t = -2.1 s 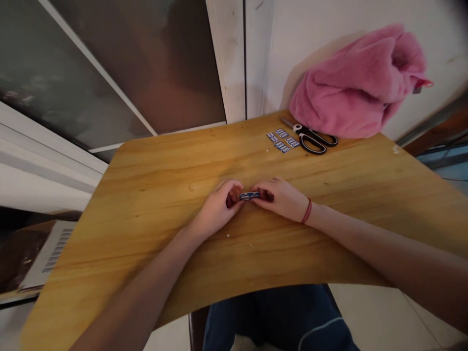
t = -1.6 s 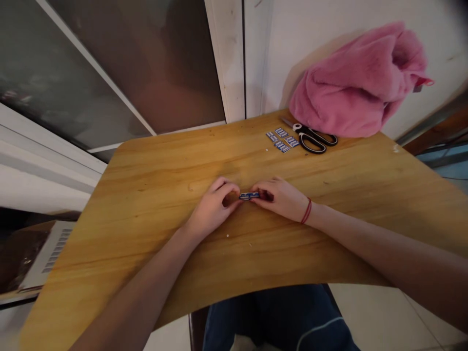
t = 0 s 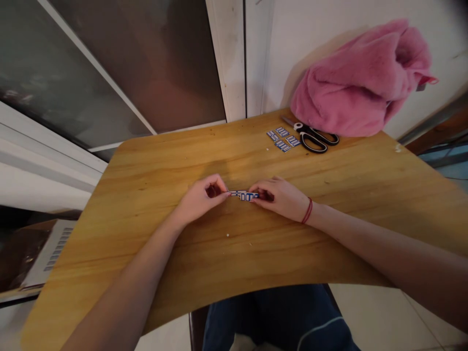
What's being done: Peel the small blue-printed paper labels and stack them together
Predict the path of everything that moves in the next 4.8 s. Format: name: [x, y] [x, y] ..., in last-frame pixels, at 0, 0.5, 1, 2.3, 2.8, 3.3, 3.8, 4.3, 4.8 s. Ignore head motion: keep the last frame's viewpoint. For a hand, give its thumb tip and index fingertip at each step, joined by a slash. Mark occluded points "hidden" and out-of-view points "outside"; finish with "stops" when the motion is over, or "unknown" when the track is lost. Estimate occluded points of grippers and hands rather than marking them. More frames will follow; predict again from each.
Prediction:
left hand: [231, 195]/[225, 196] [240, 201]/[236, 198] [242, 199]/[239, 196] [232, 183]/[229, 184] [230, 183]/[231, 181] [231, 185]/[235, 183] [235, 191]/[239, 190] [235, 196]/[244, 193] [243, 198]/[247, 195]

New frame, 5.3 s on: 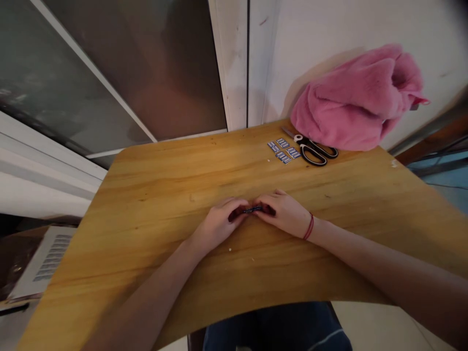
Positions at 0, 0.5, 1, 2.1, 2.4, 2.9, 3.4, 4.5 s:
small stack of blue-printed labels: [252, 209] [251, 208] [250, 206] [302, 166] [302, 167] [303, 169] [304, 170] [269, 193]
pile of blue-printed paper labels: [284, 150] [284, 150] [284, 150] [284, 150] [284, 150] [282, 146] [278, 153] [259, 183]
left hand: [247, 214]/[250, 208] [244, 211]/[248, 210] [243, 209]/[246, 209] [240, 209]/[241, 194] [247, 195]/[251, 186] [300, 144]/[288, 135] [295, 154]/[283, 142] [259, 176]/[253, 162]
right hand: [254, 212]/[253, 208] [253, 212]/[253, 208] [255, 209]/[253, 207] [303, 168]/[304, 166] [302, 168]/[303, 164] [313, 157]/[309, 156] [317, 157]/[311, 157] [268, 180]/[265, 167]

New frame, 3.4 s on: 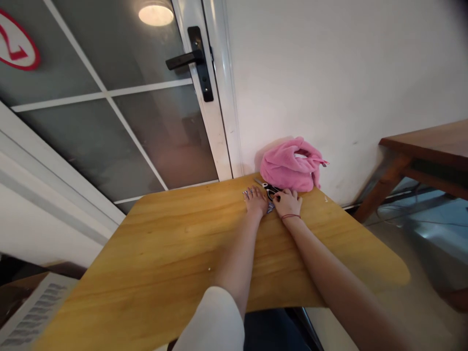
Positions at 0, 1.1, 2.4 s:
small stack of blue-printed labels: [270, 207] [246, 226] hidden
pile of blue-printed paper labels: [252, 195] [237, 217] [224, 236]
left hand: [263, 195]/[256, 187] [235, 212]/[232, 202] [228, 249]/[218, 220]
right hand: [276, 196]/[274, 197] [243, 214]/[243, 205] [239, 217]/[237, 212]

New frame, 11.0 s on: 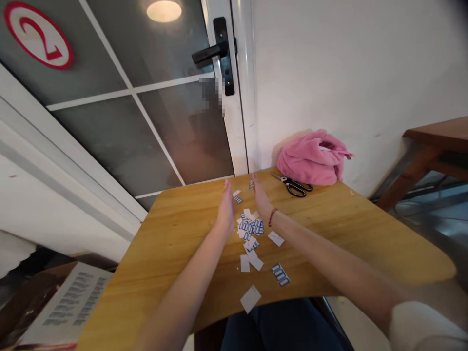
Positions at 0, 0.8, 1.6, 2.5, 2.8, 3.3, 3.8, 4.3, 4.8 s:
pile of blue-printed paper labels: [250, 228] [250, 228] [250, 228] [252, 228] [248, 214] [248, 214] [248, 218] [255, 217] [245, 221]
white-backed paper label: [250, 298] [250, 298] [256, 341] hidden hidden hidden hidden hidden hidden
left hand: [227, 186]/[227, 179] [245, 319]/[255, 286] [241, 336]/[252, 321] [253, 269]/[256, 246] [244, 237]/[245, 219] [242, 196]/[240, 188] [239, 200]/[243, 197] [264, 219]/[255, 198] [245, 234]/[244, 206]
right hand: [255, 177]/[249, 173] [301, 248]/[284, 235] [298, 297]/[277, 281] [277, 273]/[264, 245] [261, 243]/[252, 224] [250, 215]/[247, 203] [255, 204]/[251, 198] [261, 197]/[254, 192] [254, 202]/[247, 197]

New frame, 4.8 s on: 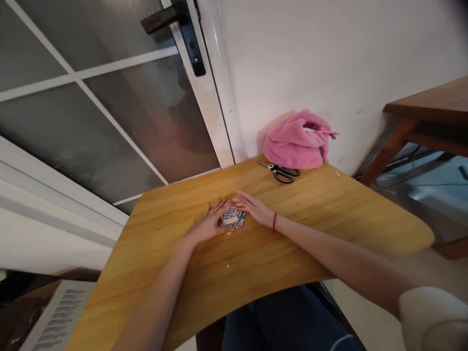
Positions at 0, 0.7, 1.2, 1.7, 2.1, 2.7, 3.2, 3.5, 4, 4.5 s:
left hand: [234, 229]/[231, 201] [234, 222]/[230, 204] [223, 223]/[223, 207] [222, 219]/[222, 210] [229, 218]/[226, 204] [235, 220]/[230, 206] [241, 224]/[233, 207] [242, 226]/[236, 214] stops
right hand: [240, 196]/[233, 191] [242, 196]/[233, 193] [238, 201]/[231, 197] [237, 206]/[230, 197] [238, 225]/[231, 199] [243, 229]/[233, 201] [241, 220]/[235, 197] [240, 227]/[234, 200] [243, 232]/[234, 207] [242, 232]/[233, 208]

